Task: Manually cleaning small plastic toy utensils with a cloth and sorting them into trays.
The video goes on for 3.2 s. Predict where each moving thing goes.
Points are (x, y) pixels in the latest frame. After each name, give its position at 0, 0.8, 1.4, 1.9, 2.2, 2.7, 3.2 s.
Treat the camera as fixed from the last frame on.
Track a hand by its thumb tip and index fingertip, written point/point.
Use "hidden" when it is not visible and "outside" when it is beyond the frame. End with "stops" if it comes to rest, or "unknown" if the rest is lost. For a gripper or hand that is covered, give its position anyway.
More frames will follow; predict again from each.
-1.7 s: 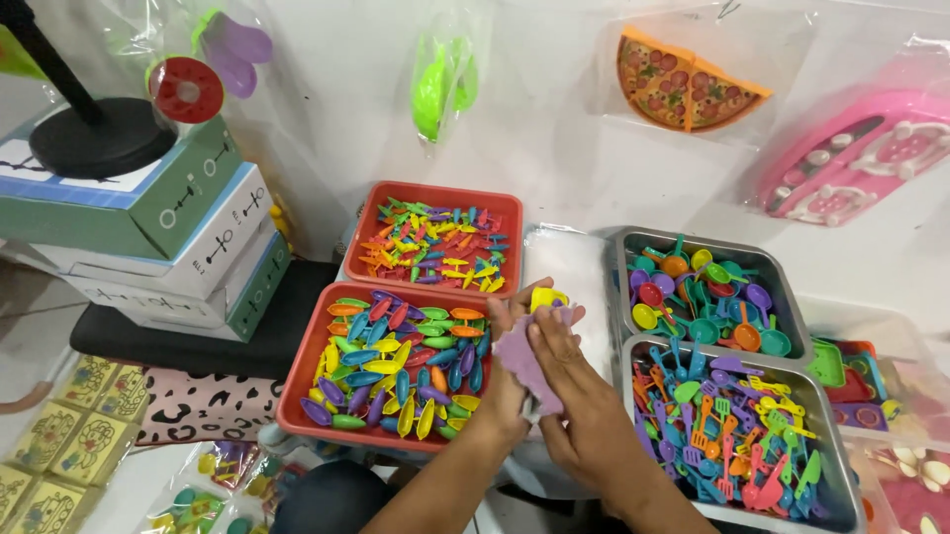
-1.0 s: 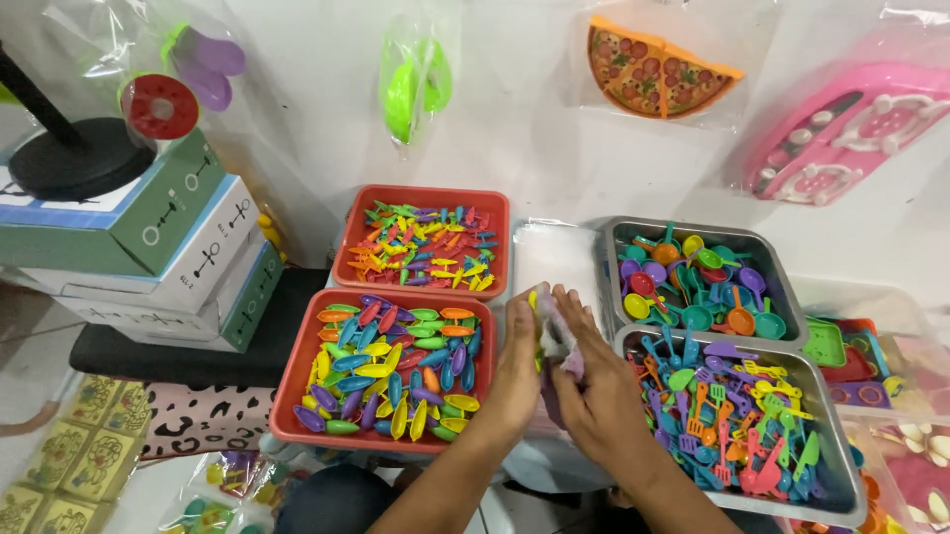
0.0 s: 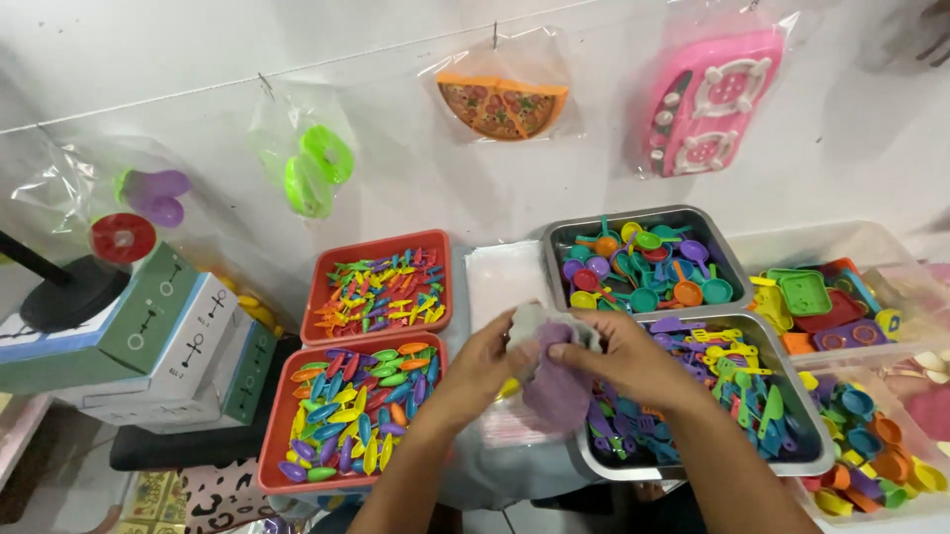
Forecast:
purple and grey cleaning cloth: (552, 368) (497, 358) (524, 391) (512, 385) (526, 391) (511, 337) (497, 341)
left hand: (531, 347)/(538, 311) (486, 351)/(469, 375) (520, 401)/(526, 377) (495, 376)/(504, 349) (515, 415)/(510, 390) (489, 366)/(485, 328) (468, 354)/(469, 323)
right hand: (556, 360)/(544, 345) (524, 375)/(524, 362) (526, 345)/(532, 336) (533, 390)/(520, 326) (542, 368)/(548, 351) (551, 335)/(540, 306) (520, 365)/(515, 341)

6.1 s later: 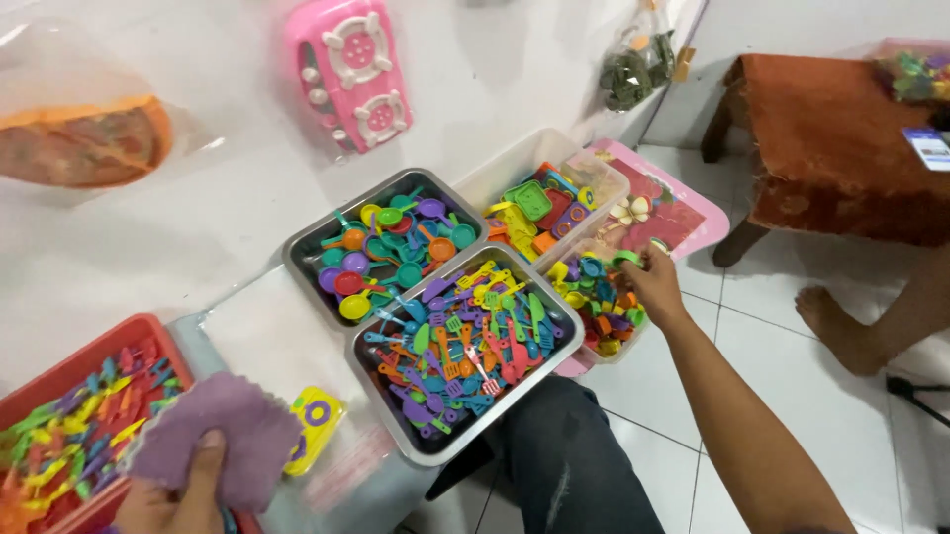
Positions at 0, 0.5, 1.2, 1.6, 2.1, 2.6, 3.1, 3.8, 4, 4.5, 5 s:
purple and grey cleaning cloth: (220, 439) (257, 414) (205, 437) (213, 439) (213, 401) (231, 403) (222, 376) (207, 401) (229, 391) (238, 393) (236, 396)
small green toy pot: (628, 260) (281, 364) (237, 389) (230, 402) (223, 403) (230, 377) (218, 418) (242, 385) (242, 388) (243, 370) (246, 398)
left hand: (209, 445)/(200, 423) (238, 417)/(261, 416) (186, 445)/(236, 415) (171, 450)/(217, 419) (212, 432)/(257, 451) (223, 438)/(276, 439) (195, 430)/(255, 409) (166, 435)/(227, 395) (229, 420)/(280, 427) (218, 428)/(277, 435) (196, 427)/(263, 408)
right hand: (623, 265)/(629, 263) (307, 386)/(267, 349) (249, 419)/(228, 366) (253, 430)/(216, 381) (245, 431)/(213, 385) (248, 407)/(224, 360) (232, 450)/(206, 396) (255, 412)/(209, 374) (267, 417)/(227, 364) (248, 394)/(222, 350) (263, 432)/(242, 347)

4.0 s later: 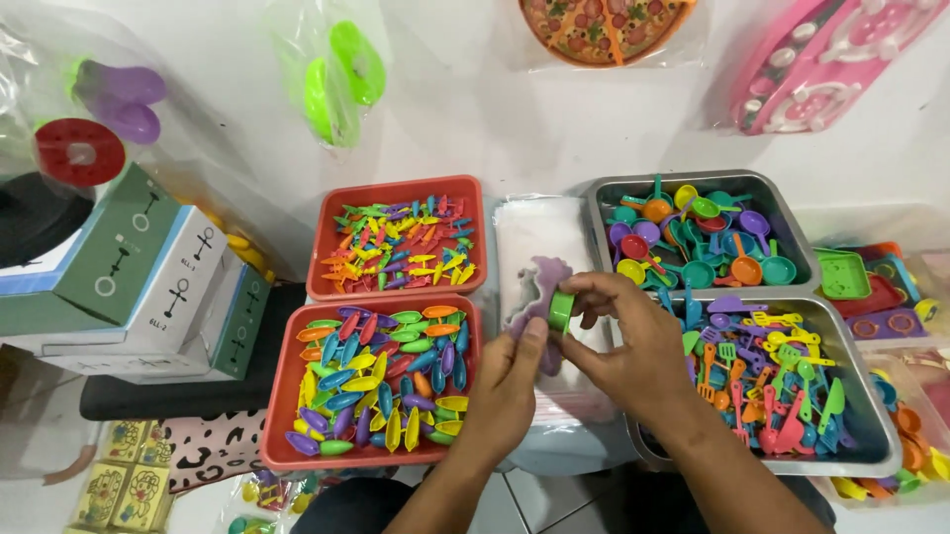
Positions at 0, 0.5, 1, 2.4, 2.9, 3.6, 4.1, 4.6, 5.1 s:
purple and grey cleaning cloth: (540, 304) (541, 309) (540, 311) (525, 329) (525, 337) (531, 341) (519, 341) (447, 294) (420, 292)
small green toy pot: (561, 310) (570, 296) (559, 320) (543, 327) (543, 321) (545, 344) (525, 344) (551, 292) (517, 327)
left hand: (535, 328)/(557, 358) (519, 328)/(546, 361) (508, 317)/(546, 333) (504, 317)/(523, 306) (508, 317)/(535, 307) (509, 325)/(522, 303) (499, 317)/(529, 336) (418, 273)/(449, 280) (388, 262)/(426, 268)
right hand: (560, 345)/(568, 284) (558, 317)/(569, 270) (554, 355)/(585, 277) (560, 359)/(544, 337) (548, 355)/(530, 339) (561, 365)/(542, 340) (539, 364)/(525, 352) (568, 317)/(561, 313) (550, 373)/(529, 332)

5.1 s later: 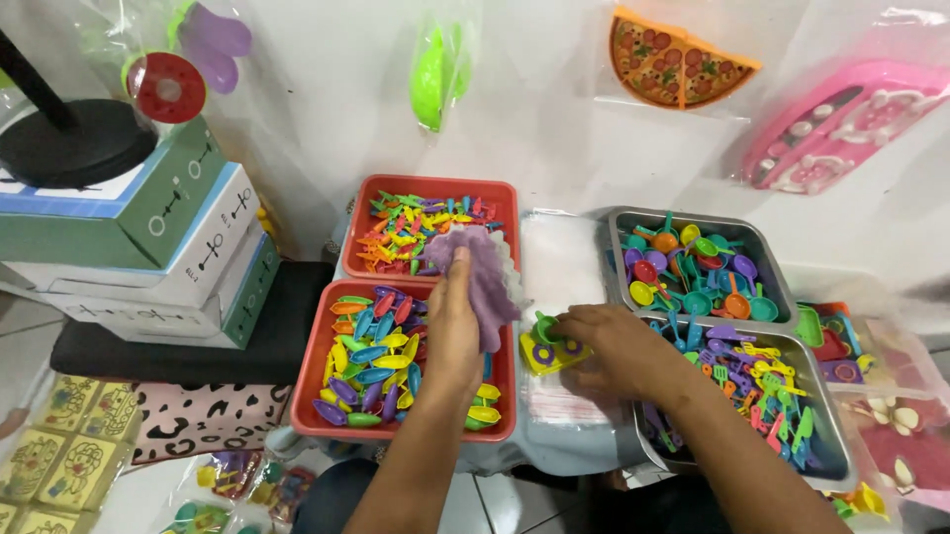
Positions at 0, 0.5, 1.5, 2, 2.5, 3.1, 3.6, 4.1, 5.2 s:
purple and grey cleaning cloth: (481, 279) (474, 279) (525, 290) (548, 300) (582, 324) (594, 335) (591, 338) (590, 351) (609, 340)
yellow toy stove with purple burners: (552, 352) (554, 351) (588, 273) stops
small green toy pot: (546, 328) (550, 328) (562, 257) stops
teal toy frying pan: hidden hidden hidden (674, 258) (600, 319) hidden hidden hidden hidden
left hand: (460, 246)/(485, 259) (448, 249)/(473, 251) (524, 273)/(524, 286) (537, 294)/(549, 321) (554, 335)/(582, 315) (582, 317)/(588, 335) (581, 311)/(587, 335) (582, 329)/(573, 346) (600, 325)/(610, 327)
right hand: (573, 374)/(556, 334) (575, 379)/(555, 328) (703, 282)/(710, 274) (693, 275)/(683, 258) (631, 321)/(626, 309) (623, 356)/(617, 338) (618, 363)/(614, 347) (606, 377)/(590, 352) (627, 376)/(618, 359)

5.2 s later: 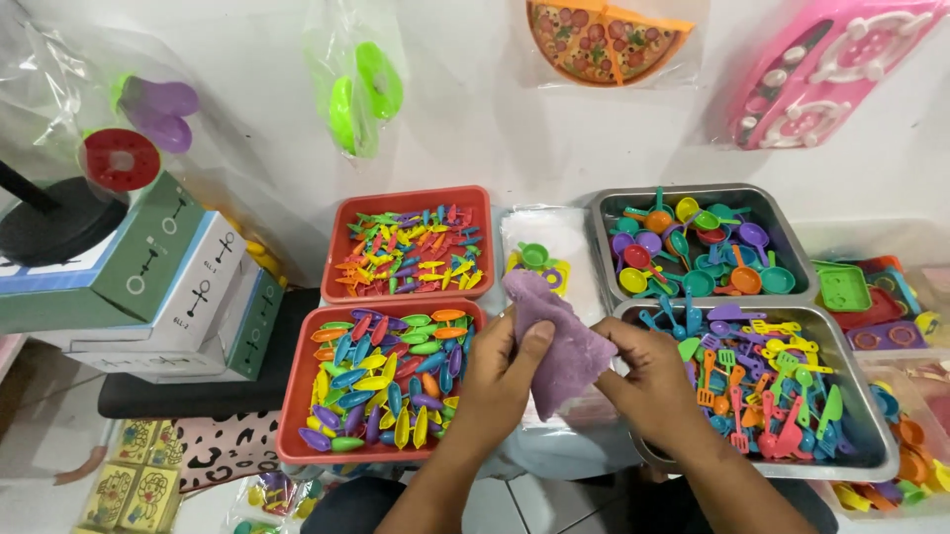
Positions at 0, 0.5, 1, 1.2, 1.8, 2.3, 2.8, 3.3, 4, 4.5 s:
purple and grey cleaning cloth: (558, 343) (566, 383) (568, 360) (573, 364) (588, 364) (565, 340) (538, 332) (476, 310) (473, 302) (490, 299)
teal toy frying pan: hidden hidden hidden hidden (596, 328) (583, 317) (584, 341) (547, 344) (536, 300) (536, 300)
left hand: (545, 329)/(560, 329) (565, 391)/(551, 384) (561, 343)/(565, 358) (571, 359)/(579, 360) (587, 361)/(594, 347) (562, 342)/(564, 323) (549, 322)/(546, 319) (466, 285)/(474, 284) (455, 281)/(473, 282) (475, 280)/(483, 283)
right hand: (595, 375)/(583, 359) (597, 387)/(600, 377) (590, 340)/(580, 327) (593, 341)/(586, 328) (601, 343)/(604, 324) (591, 344)/(581, 311) (583, 366)/(573, 332) (557, 371)/(549, 325) (539, 385)/(550, 323) (708, 319)/(710, 300)

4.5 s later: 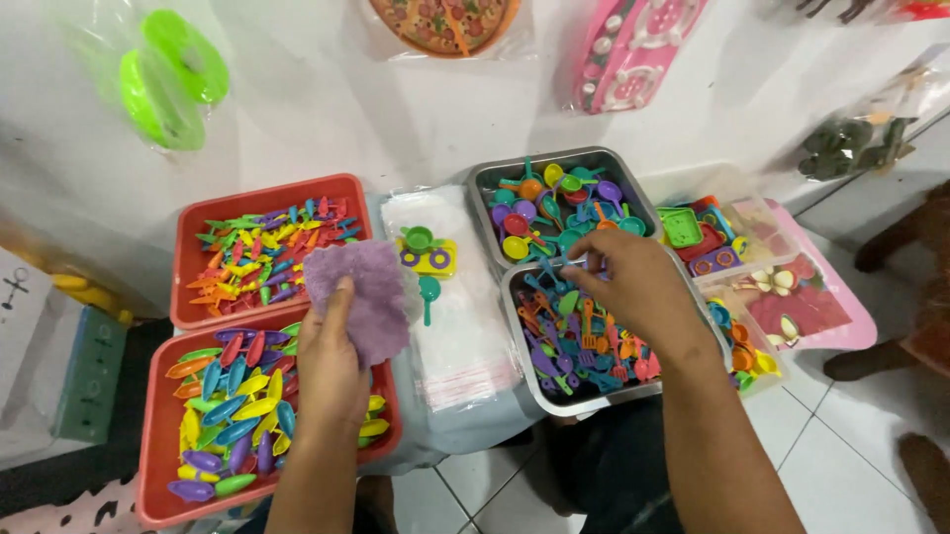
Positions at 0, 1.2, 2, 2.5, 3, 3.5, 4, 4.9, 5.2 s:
purple and grey cleaning cloth: (365, 297) (425, 323) (456, 314) (479, 341) (478, 341) (479, 340) (465, 338) (399, 301) (432, 317)
bunch of blue toy utensils: (552, 271) (460, 324) (479, 316) hidden hidden hidden (480, 303) (497, 271) (465, 291)
left hand: (344, 278)/(355, 281) (442, 339)/(444, 349) (421, 309)/(433, 324) (475, 327)/(465, 346) (474, 335)/(467, 354) (471, 341)/(473, 327) (458, 323)/(463, 320) (328, 288)/(379, 272) (389, 282)/(430, 268)
right hand: (574, 278)/(574, 261) (473, 315)/(475, 290) (481, 297)/(483, 280) (484, 306)/(482, 289) (480, 303)/(478, 290) (470, 317)/(462, 307) (478, 321)/(456, 291) (521, 251)/(518, 245) (497, 274)/(495, 267)

